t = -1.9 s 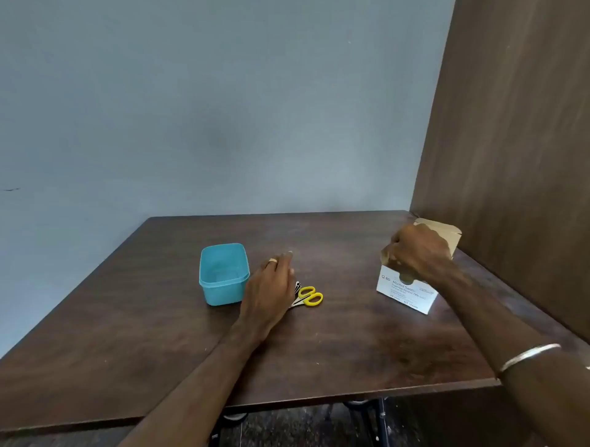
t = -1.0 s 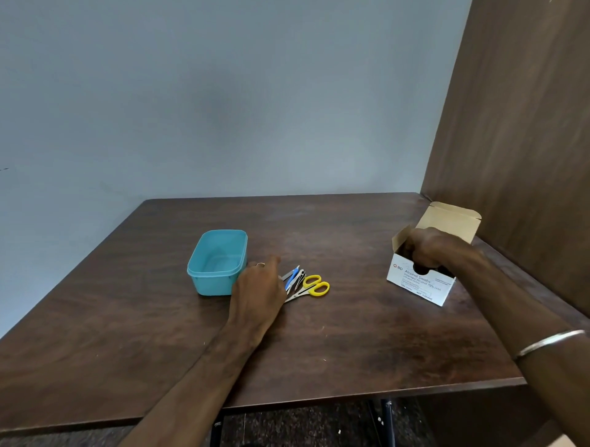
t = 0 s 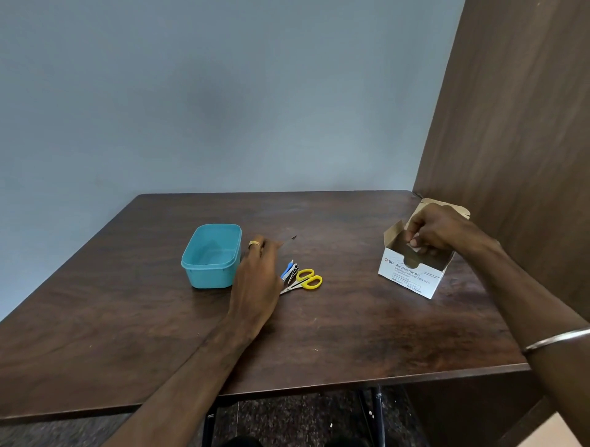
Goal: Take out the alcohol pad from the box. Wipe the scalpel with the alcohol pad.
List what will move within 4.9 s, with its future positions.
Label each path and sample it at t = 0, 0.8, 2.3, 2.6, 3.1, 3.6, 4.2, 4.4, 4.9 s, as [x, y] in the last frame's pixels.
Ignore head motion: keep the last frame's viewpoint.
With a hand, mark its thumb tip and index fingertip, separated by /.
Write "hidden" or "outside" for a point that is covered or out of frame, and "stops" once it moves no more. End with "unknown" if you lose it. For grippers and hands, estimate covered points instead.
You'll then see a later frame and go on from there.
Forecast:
small white alcohol pad: hidden [315, 229] [302, 242] [300, 239] [299, 237] [301, 238] [299, 241] [299, 235] [299, 235]
blue-handled metal blade (scalpel): [283, 245] [295, 226] [289, 229] [290, 230] [290, 229] [292, 230] stops
left hand: [265, 269]/[276, 249] [293, 221]/[295, 223] [289, 225]/[288, 223] [287, 225]/[287, 223] [286, 223]/[286, 222] [288, 227]/[291, 225] [292, 225]/[297, 218] stops
right hand: [416, 244]/[410, 245] [316, 226]/[312, 224] [296, 247]/[294, 236] [296, 240]/[294, 234] [296, 238]/[295, 234] [298, 240]/[298, 237] [298, 242]/[301, 236] [297, 236]/[302, 232] [296, 237]/[298, 231]

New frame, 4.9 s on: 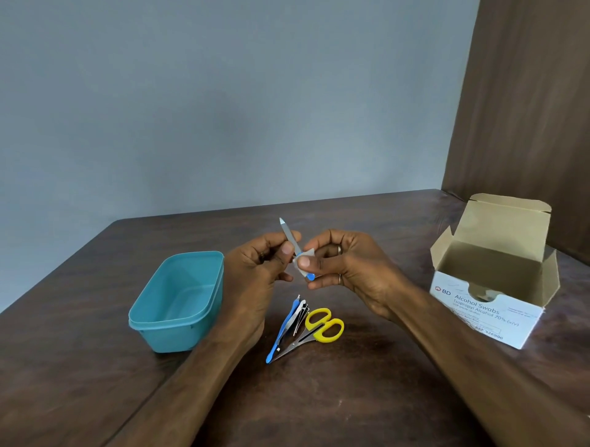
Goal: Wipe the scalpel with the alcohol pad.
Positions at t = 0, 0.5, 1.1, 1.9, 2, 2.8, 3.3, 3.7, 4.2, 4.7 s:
small white alcohol pad: [303, 261] [302, 260] [308, 261] [306, 266] [306, 268] [310, 264] [311, 271] [319, 240] stops
blue-handled metal blade (scalpel): [297, 249] [295, 248] [294, 247] [294, 249] [294, 249] [297, 248] [285, 247] [302, 268] [299, 263] [306, 256]
left hand: [289, 246]/[295, 234] [285, 244]/[291, 234] [283, 243]/[290, 233] [285, 243]/[295, 237] [286, 244]/[295, 240] [292, 239]/[300, 231] [283, 235]/[291, 229] [308, 252]/[312, 240] [305, 251]/[304, 238] [309, 255]/[310, 243]
right hand: [300, 266]/[303, 254] [300, 266]/[301, 252] [303, 265]/[299, 252] [305, 268]/[303, 258] [304, 268]/[302, 259] [305, 271]/[311, 257] [307, 274]/[305, 253] [322, 241]/[320, 221] [328, 252]/[318, 218] [319, 242]/[325, 215]

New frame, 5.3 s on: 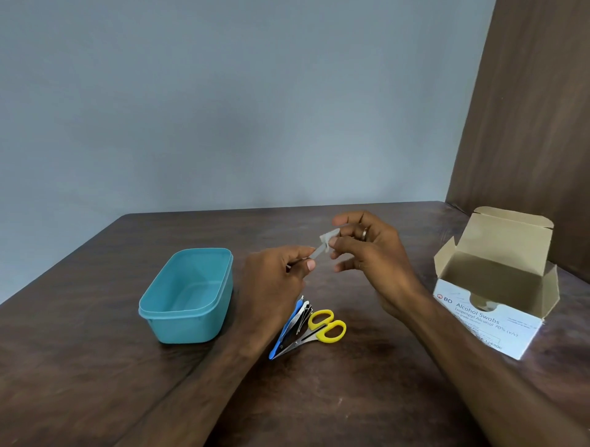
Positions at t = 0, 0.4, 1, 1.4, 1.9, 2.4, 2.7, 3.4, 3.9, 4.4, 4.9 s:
small white alcohol pad: [329, 238] [340, 229] [321, 248] [320, 249] [331, 236] [329, 240] [317, 253] [319, 252] [330, 238] [331, 235] [315, 247]
blue-handled metal blade (scalpel): [313, 256] [308, 251] [312, 256] [312, 258] [317, 259] [318, 265] [308, 257] [313, 261] [315, 264] [310, 266] [305, 247]
left hand: [310, 258]/[312, 245] [300, 255]/[305, 243] [308, 259]/[314, 246] [311, 261]/[315, 247] [315, 263]/[321, 244] [311, 262]/[319, 249] [302, 259]/[310, 248] [308, 263]/[318, 251] [309, 266]/[318, 252] [314, 253]/[317, 257] [300, 238]/[298, 234]
right hand: [333, 241]/[333, 224] [340, 232]/[343, 216] [318, 251]/[320, 226] [318, 252]/[321, 228] [329, 239]/[336, 215] [327, 242]/[332, 220] [316, 255]/[319, 226] [317, 253]/[321, 228] [328, 241]/[335, 221] [332, 235]/[337, 219] [317, 252]/[319, 236]

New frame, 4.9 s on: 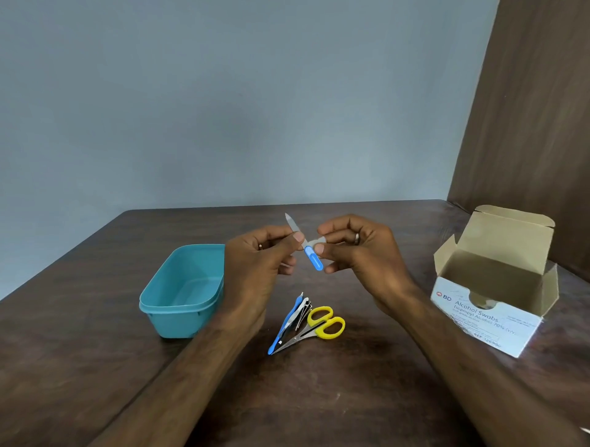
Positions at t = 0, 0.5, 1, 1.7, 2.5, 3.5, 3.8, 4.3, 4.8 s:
small white alcohol pad: [314, 244] [308, 256] [310, 261] [339, 218] [339, 219] [308, 258] [312, 262] [319, 268] [328, 271]
blue-handled metal blade (scalpel): [304, 243] [304, 244] [301, 244] [325, 244] [323, 241] [305, 250] [290, 230] [215, 257] hidden
left hand: [300, 235]/[298, 231] [300, 235]/[296, 231] [294, 233]/[293, 233] [317, 255]/[320, 253] [317, 249]/[320, 251] [306, 236]/[308, 243] [287, 217]/[292, 228] [222, 245]/[212, 252] [211, 268]/[207, 270]
right hand: [317, 249]/[319, 233] [311, 259]/[311, 233] [310, 261]/[311, 232] [340, 225]/[350, 204] [338, 225]/[348, 205] [307, 262]/[312, 221] [315, 263]/[310, 244] [315, 271]/[325, 268] [334, 269]/[328, 266]

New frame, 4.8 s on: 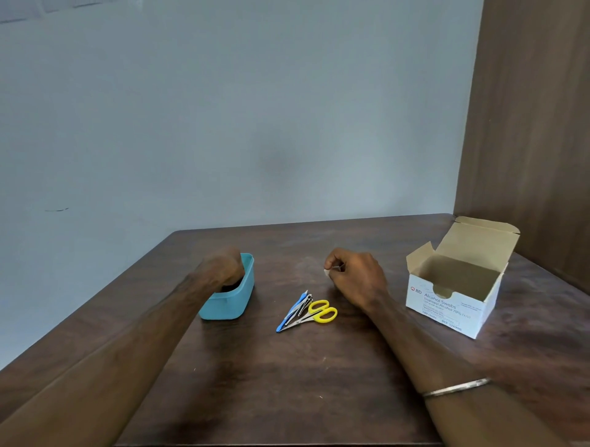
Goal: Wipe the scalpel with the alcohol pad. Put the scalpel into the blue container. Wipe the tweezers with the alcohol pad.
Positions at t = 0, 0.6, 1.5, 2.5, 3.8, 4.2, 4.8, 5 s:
small white alcohol pad: [327, 273] [325, 271] [325, 270] [317, 247] [324, 248] [326, 243] [316, 245] [320, 246]
slim blue tool with metal tip (tweezers): [291, 312] [291, 312] [298, 307] [308, 252] [314, 259] stops
left hand: [237, 271]/[235, 273] [304, 283]/[286, 288] [308, 295]/[303, 295] [307, 255]/[309, 250] [314, 262]/[316, 253] stops
right hand: [332, 271]/[327, 269] [330, 272]/[324, 270] [327, 271]/[325, 269] [323, 248]/[316, 248] [324, 252]/[319, 252] [326, 247]/[323, 247] [317, 250]/[315, 249] [318, 248]/[315, 247]

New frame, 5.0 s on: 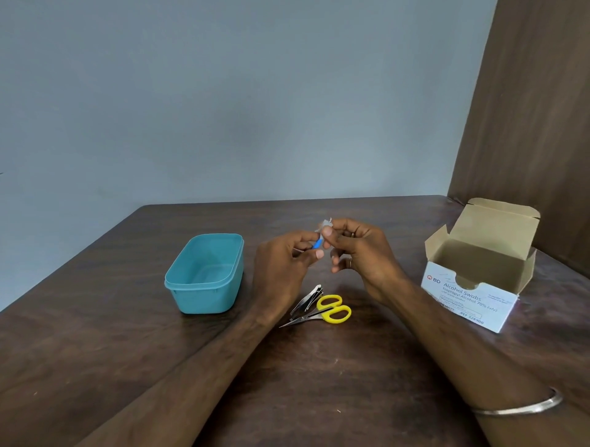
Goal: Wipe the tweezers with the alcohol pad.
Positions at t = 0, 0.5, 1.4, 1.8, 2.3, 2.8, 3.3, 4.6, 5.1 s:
small white alcohol pad: [325, 227] [326, 224] [310, 242] [303, 249] [322, 239] [358, 205] [350, 204] [318, 230] [306, 248]
slim blue tool with metal tip (tweezers): [318, 243] [316, 241] [309, 248] [307, 255] [305, 226] [333, 227] [332, 235] [320, 221] [294, 227]
left hand: [321, 249]/[321, 236] [307, 248]/[319, 249] [314, 229]/[312, 224] [301, 232]/[301, 232] [283, 212]/[284, 212] [311, 241]/[313, 241] [313, 255]/[322, 247] [318, 243]/[313, 226] [296, 212]/[293, 211]
right hand: [323, 230]/[319, 229] [323, 227]/[318, 234] [303, 242]/[298, 241] [302, 252]/[298, 245] [321, 241]/[320, 241] [356, 210]/[351, 207] [349, 211]/[337, 208] [319, 233]/[311, 238] [306, 251]/[303, 253]

